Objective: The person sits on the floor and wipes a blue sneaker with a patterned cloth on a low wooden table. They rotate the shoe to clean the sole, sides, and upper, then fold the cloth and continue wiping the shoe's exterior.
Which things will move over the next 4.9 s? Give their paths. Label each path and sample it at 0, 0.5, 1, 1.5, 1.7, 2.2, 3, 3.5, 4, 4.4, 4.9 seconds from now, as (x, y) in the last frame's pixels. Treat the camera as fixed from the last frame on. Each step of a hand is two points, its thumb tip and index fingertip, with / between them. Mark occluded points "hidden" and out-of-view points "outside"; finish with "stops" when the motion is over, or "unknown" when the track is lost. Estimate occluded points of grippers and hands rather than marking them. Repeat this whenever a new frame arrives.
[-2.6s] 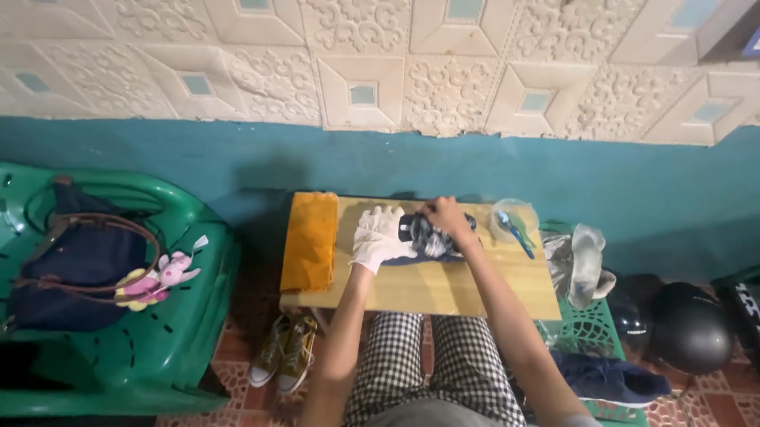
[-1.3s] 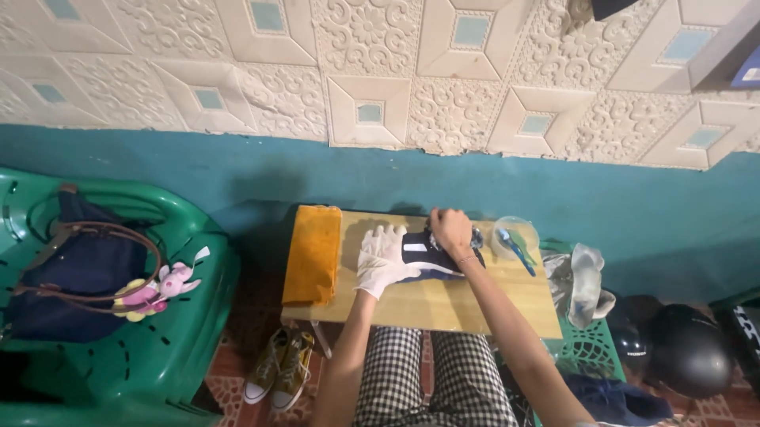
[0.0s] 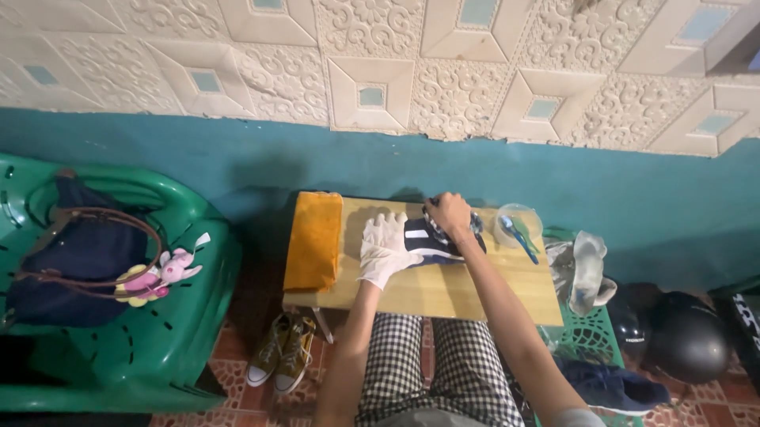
black and white patterned cloth: (446, 225) (458, 209) (446, 236) (462, 208) (466, 199) (444, 235) (453, 200) (436, 227) (438, 219) (438, 213) (402, 227)
left hand: (423, 262)/(403, 223) (426, 258)/(401, 219) (426, 248)/(410, 208) (424, 250)/(406, 214) (423, 250)/(406, 215) (422, 256)/(405, 217) (421, 265)/(410, 223) (421, 271)/(408, 225) (418, 269)/(409, 219) (415, 262)/(386, 211) (408, 253)/(385, 212)
right hand: (423, 203)/(433, 207) (461, 181)/(462, 185) (435, 218)/(444, 218) (465, 181)/(471, 190) (475, 167)/(475, 171) (429, 208)/(434, 205) (460, 174)/(454, 175) (417, 212)/(430, 217) (435, 192)/(437, 202) (438, 189)/(442, 196) (402, 206)/(402, 204)

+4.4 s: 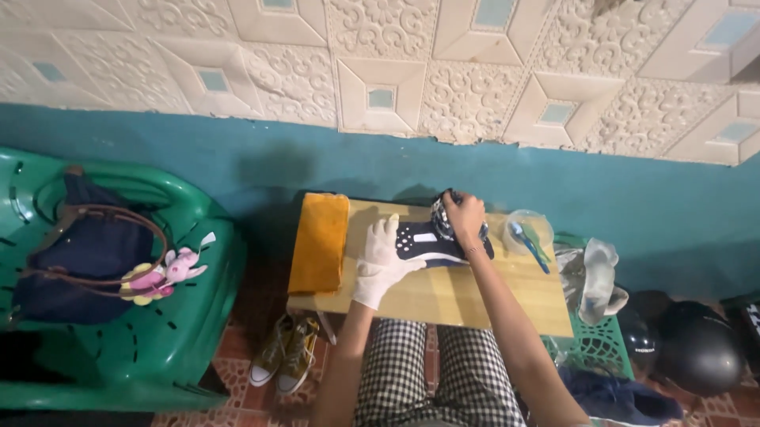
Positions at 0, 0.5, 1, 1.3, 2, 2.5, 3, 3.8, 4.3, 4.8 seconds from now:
black and white patterned cloth: (446, 217) (410, 232) (407, 236) (409, 235) (470, 218) (454, 235) (467, 209) (448, 220) (467, 225) (454, 234)
left hand: (423, 268)/(395, 215) (415, 258)/(393, 216) (410, 259)/(392, 217) (412, 256)/(389, 213) (410, 263)/(401, 215) (411, 264)/(402, 217) (407, 261)/(400, 217) (404, 265)/(402, 220) (411, 261)/(399, 218) (411, 256)/(396, 215)
right hand: (447, 193)/(451, 201) (411, 210)/(411, 209) (394, 227)/(405, 223) (398, 224)/(406, 223) (481, 198)/(481, 201) (443, 225)/(453, 229) (474, 197)/(475, 200) (436, 199)/(447, 203) (476, 201)/(479, 203) (455, 217)/(465, 220)

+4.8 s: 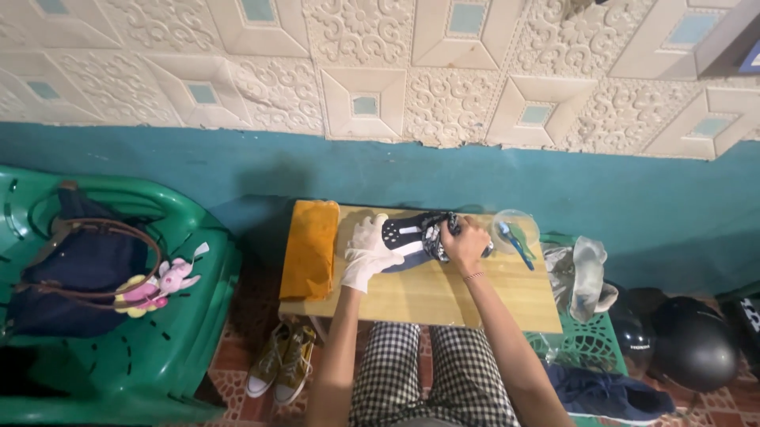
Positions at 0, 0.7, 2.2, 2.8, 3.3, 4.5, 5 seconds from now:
navy blue sneaker with white sole: (420, 240) (429, 253) (428, 248) (430, 247) (424, 248) stops
black and white patterned cloth: (443, 237) (446, 228) (402, 215) (387, 240) (375, 243) (377, 250) (390, 209)
left hand: (401, 260)/(385, 220) (398, 273)/(396, 230) (408, 264)/(368, 232) (407, 265)/(365, 233) (406, 266)/(371, 244) (406, 278)/(379, 245) (412, 270)/(371, 240)
right hand: (443, 220)/(453, 224) (441, 212)/(450, 220) (398, 192)/(413, 204) (367, 218)/(384, 224) (356, 239)/(368, 232) (356, 257)/(369, 238) (378, 190)/(383, 194)

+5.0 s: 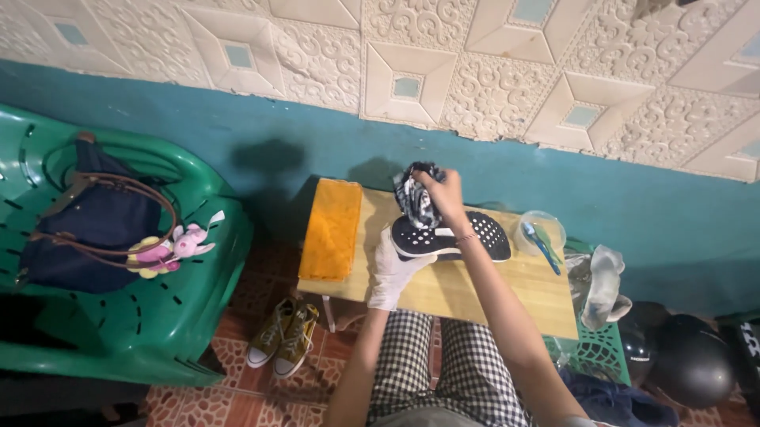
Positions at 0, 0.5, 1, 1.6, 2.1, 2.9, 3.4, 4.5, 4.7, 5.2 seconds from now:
black and white patterned cloth: (418, 195) (404, 230) (410, 218) (404, 228) (410, 204) (422, 217) (451, 215) (469, 215) (473, 214) (479, 223)
left hand: (436, 258)/(395, 223) (432, 258)/(395, 219) (429, 259)/(396, 231) (421, 263)/(396, 237) (433, 259)/(392, 222) (426, 251)/(405, 216) (427, 252)/(407, 218) (420, 250)/(402, 215) stops
right hand: (408, 173)/(412, 178) (388, 225)/(399, 213) (392, 197)/(406, 204) (390, 241)/(395, 224) (401, 189)/(408, 194) (411, 202)/(426, 207) (441, 212)/(452, 213) (459, 203)/(471, 211) (460, 196)/(471, 204) (480, 208)/(489, 206)

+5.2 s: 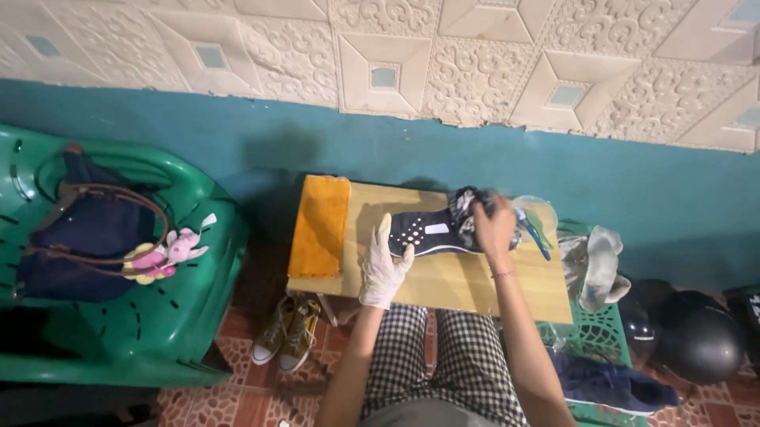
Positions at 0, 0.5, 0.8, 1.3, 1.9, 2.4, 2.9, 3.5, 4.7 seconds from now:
navy blue sneaker with white sole: (444, 232) (443, 231) (443, 232) (430, 228) (417, 234) (415, 231) (415, 226) (419, 223) (427, 230)
black and white patterned cloth: (473, 215) (479, 204) (478, 195) (447, 219) (467, 203) (442, 214) (451, 209) (453, 198) (456, 173)
left hand: (412, 244)/(389, 211) (408, 243)/(388, 209) (408, 242)/(388, 212) (388, 216)/(379, 202) (402, 205)/(400, 207) (405, 198)/(398, 205) (395, 187)/(390, 202) (422, 248)/(412, 206) (415, 246)/(435, 228)
right hand: (472, 199)/(482, 196) (475, 185)/(486, 194) (487, 179)/(495, 187) (441, 212)/(454, 214) (477, 194)/(484, 201) (447, 197)/(462, 209) (460, 193)/(471, 196) (457, 182)/(468, 194) (472, 169)/(474, 182)

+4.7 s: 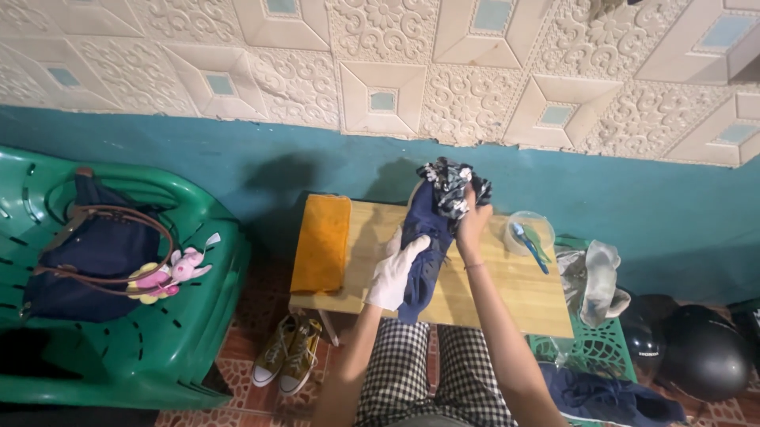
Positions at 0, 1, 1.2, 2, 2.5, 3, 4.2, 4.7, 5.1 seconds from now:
navy blue sneaker with white sole: (425, 243) (404, 223) (413, 230) (412, 233) (389, 211) (399, 223) (410, 224) (413, 222) (438, 241)
black and white patterned cloth: (452, 187) (453, 252) (470, 209) (448, 228) (423, 259) (416, 213) (435, 214) (430, 237) (452, 187)
left hand: (414, 259)/(432, 241) (383, 218)/(386, 216) (375, 231)/(388, 211) (391, 226)/(374, 230) (382, 200)/(371, 209) (393, 215)/(394, 214) (403, 214)/(397, 219) (421, 230)/(398, 227) (438, 255)/(423, 212)
right hand: (467, 183)/(470, 196) (460, 241)/(465, 240) (474, 193)/(483, 188) (444, 219)/(449, 241) (420, 278)/(413, 262) (422, 233)/(418, 217) (439, 227)/(438, 210) (422, 241)/(429, 223) (438, 179)/(457, 166)

